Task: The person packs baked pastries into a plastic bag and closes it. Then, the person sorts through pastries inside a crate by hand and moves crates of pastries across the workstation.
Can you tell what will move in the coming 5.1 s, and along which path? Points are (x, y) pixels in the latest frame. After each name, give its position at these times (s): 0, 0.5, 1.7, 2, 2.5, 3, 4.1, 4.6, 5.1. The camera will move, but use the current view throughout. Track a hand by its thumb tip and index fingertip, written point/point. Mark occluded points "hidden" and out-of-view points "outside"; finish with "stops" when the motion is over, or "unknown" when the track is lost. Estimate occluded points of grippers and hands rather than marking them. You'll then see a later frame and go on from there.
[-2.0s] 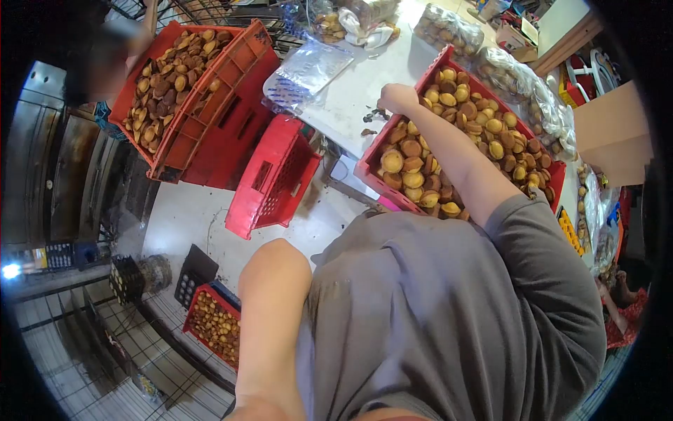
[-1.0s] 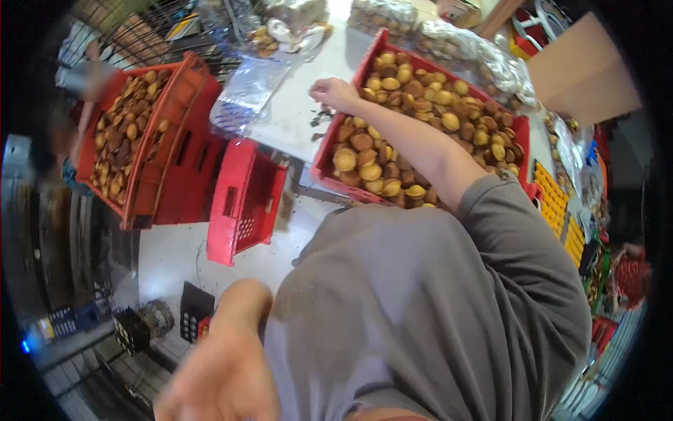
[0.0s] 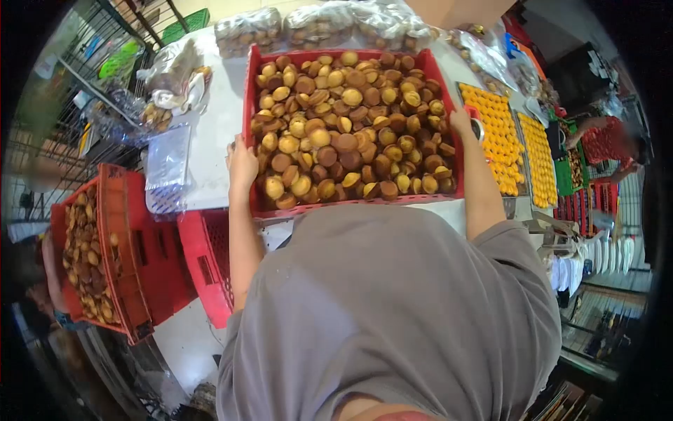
empty red plastic crate: (208, 263) (208, 263) (208, 263) (208, 263) (208, 263) (208, 263) (219, 268) (210, 320) (186, 338)
left hand: (250, 148)/(238, 134) (249, 149)/(238, 137) (249, 150)/(237, 137) (244, 164)/(227, 151) (317, 341)/(316, 340) (335, 357)/(332, 355) (312, 379)/(312, 375) (302, 377)/(302, 373) (304, 399)/(306, 395)
right hand: (452, 110)/(449, 98) (454, 116)/(452, 104) (453, 114)/(452, 103) (449, 113)/(450, 103) (450, 107)/(449, 93) (327, 286)/(319, 288) (218, 271)/(215, 270) (215, 337)/(212, 325) (193, 357)/(190, 347)

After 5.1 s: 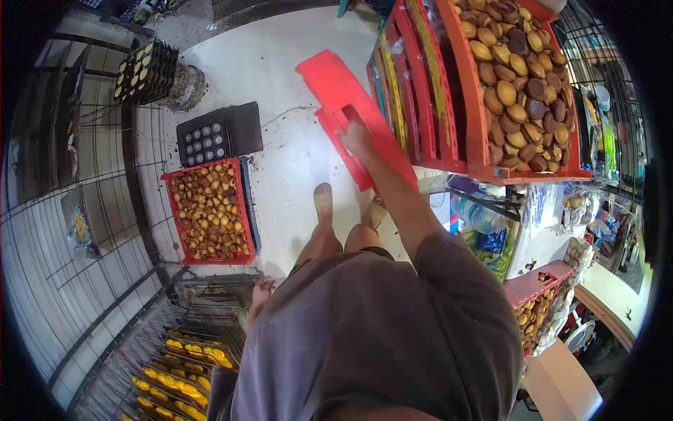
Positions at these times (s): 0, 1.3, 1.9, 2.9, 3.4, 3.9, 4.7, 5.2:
empty red plastic crate: (352, 118) (349, 82) stops
orange crate of pastries: (515, 84) (515, 84) (515, 84) (508, 79) (512, 79) (508, 81) (524, 99) (524, 80)
left hand: (270, 280)/(271, 279) (279, 249)/(278, 244) (389, 187)/(387, 178) outside outside outside outside outside
right hand: (335, 133)/(350, 129) (389, 198)/(380, 191) (561, 170)/(556, 180) (558, 170)/(556, 180) (560, 171)/(556, 178) (553, 172)/(553, 178) (581, 220)/(578, 218) (593, 208)/(593, 212)

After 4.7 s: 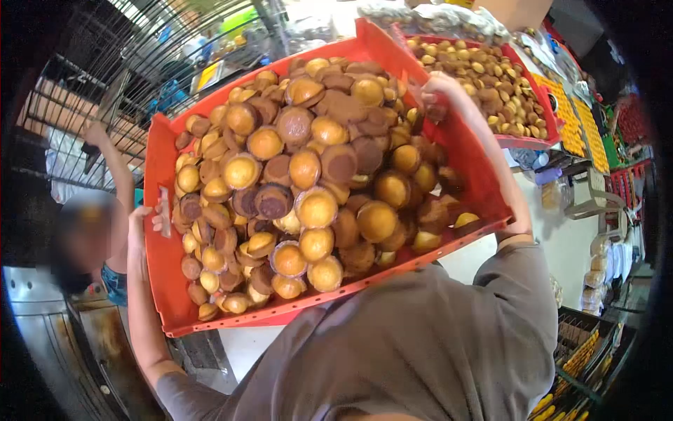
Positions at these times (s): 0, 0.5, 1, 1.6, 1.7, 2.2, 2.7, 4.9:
orange crate of pastries: (310, 184) (294, 187) (292, 179) (298, 177) (295, 171) (247, 188) (225, 192) (243, 174)
clear plastic bag of pastries: (440, 19) (440, 19) (440, 19) (440, 19) (440, 19) (440, 19) (258, 54) (118, 251)
left hand: (148, 206)/(157, 202) (160, 192)/(167, 191) (161, 183)/(167, 179) (161, 181)/(168, 187) (161, 185)/(171, 186) (166, 226)/(160, 198) (163, 225)/(158, 204) (130, 252)/(133, 250)
right hand: (420, 90)/(415, 89) (429, 115)/(429, 107) (434, 123)/(441, 114) (446, 119)/(447, 117) (438, 118)/(444, 114) (209, 136)/(213, 120) (251, 49)/(252, 43) (135, 256)/(134, 248)

